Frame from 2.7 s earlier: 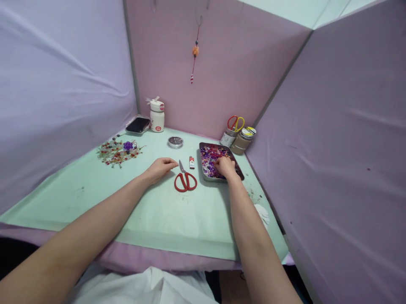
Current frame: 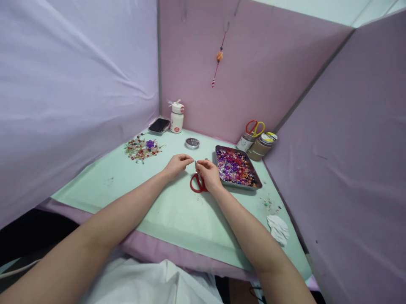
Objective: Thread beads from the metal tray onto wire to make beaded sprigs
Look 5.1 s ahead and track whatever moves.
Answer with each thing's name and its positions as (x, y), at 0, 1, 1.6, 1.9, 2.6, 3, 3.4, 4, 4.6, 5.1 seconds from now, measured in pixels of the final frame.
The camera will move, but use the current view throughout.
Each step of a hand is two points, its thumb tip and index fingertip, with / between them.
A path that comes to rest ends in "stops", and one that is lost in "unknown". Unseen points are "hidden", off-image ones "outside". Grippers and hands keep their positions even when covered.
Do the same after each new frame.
right hand: (197, 164)/(198, 162) (198, 163)/(200, 162) (198, 163)/(200, 162) (199, 163)/(200, 162) (198, 163)/(200, 162) (198, 164)/(198, 162) (199, 163)/(197, 163) (200, 163)/(196, 164) (233, 163)/(230, 164) (232, 170)/(229, 171)

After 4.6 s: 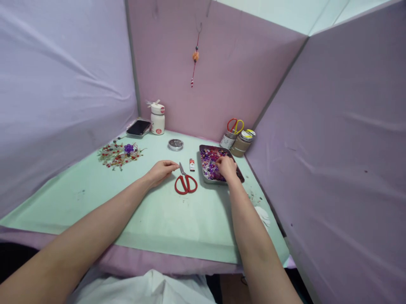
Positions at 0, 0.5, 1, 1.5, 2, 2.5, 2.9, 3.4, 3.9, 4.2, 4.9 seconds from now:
small bead: hidden hidden (198, 153) (181, 163) (181, 164) (181, 164) (181, 165) hidden hidden hidden hidden
left hand: (182, 166)/(180, 168) (181, 167)/(180, 169) (180, 165)/(179, 166) (178, 161)/(177, 163) (178, 162)/(177, 163) (177, 163)/(177, 164) (178, 165)/(179, 167) (176, 160)/(180, 166) (180, 166)/(180, 168) stops
right hand: (217, 162)/(214, 163) (216, 168)/(214, 170) (200, 159)/(197, 157) (182, 163)/(184, 162) (182, 164)/(184, 162) (182, 164)/(184, 162) (181, 166)/(182, 164) (184, 165)/(182, 166) (184, 164)/(182, 166) (182, 166)/(178, 167) (218, 169)/(215, 170)

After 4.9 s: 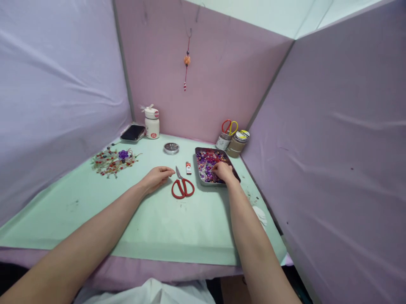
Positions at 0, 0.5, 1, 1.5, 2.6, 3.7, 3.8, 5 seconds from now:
small bead: hidden hidden hidden (206, 158) (180, 168) (180, 168) (180, 169) hidden
right hand: (214, 171)/(212, 172) (215, 172)/(213, 174) (216, 172)/(212, 173) (208, 162)/(204, 161) (181, 168)/(184, 166) (182, 169)/(184, 167) (182, 169)/(184, 167) (186, 167)/(184, 164)

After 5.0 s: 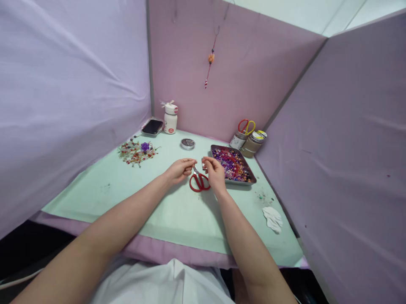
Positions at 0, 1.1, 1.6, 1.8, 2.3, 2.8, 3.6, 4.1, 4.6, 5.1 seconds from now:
left hand: (197, 161)/(196, 163) (188, 156)/(187, 155) (196, 159)/(194, 161) (198, 161)/(197, 162) (199, 163)/(199, 163) (200, 164)/(200, 164) (201, 164)/(200, 165) (201, 166)/(201, 167) stops
right hand: (206, 161)/(204, 159) (202, 163)/(202, 163) (205, 163)/(202, 164) (205, 163)/(203, 165) (205, 162)/(204, 165) (205, 163)/(204, 165) (204, 163)/(203, 166) (202, 164)/(201, 168) (204, 167)/(202, 161) (203, 165)/(200, 167)

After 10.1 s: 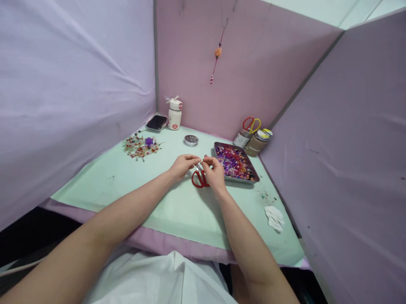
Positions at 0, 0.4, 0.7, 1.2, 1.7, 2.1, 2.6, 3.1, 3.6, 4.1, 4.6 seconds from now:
thin beading wire: (200, 161) (199, 161) (196, 160) (195, 165) (202, 163) (202, 165) (205, 164) (208, 166) (211, 167) (205, 160) (203, 165)
left hand: (203, 160)/(201, 160) (202, 159)/(200, 160) (198, 152)/(194, 154) (192, 151)/(190, 151) (203, 160)/(200, 161) (204, 162)/(201, 162) (204, 159)/(206, 164) (206, 169)/(207, 170) (206, 171)/(209, 170) (203, 163)/(205, 160) (205, 167)/(206, 167)
right hand: (203, 162)/(203, 162) (200, 163)/(199, 165) (196, 167)/(196, 169) (194, 171)/(196, 168) (201, 163)/(199, 162) (199, 165)/(198, 165) (208, 158)/(207, 161) (211, 157)/(210, 159) (216, 155)/(215, 158) (208, 159)/(207, 161) (204, 162)/(203, 164)

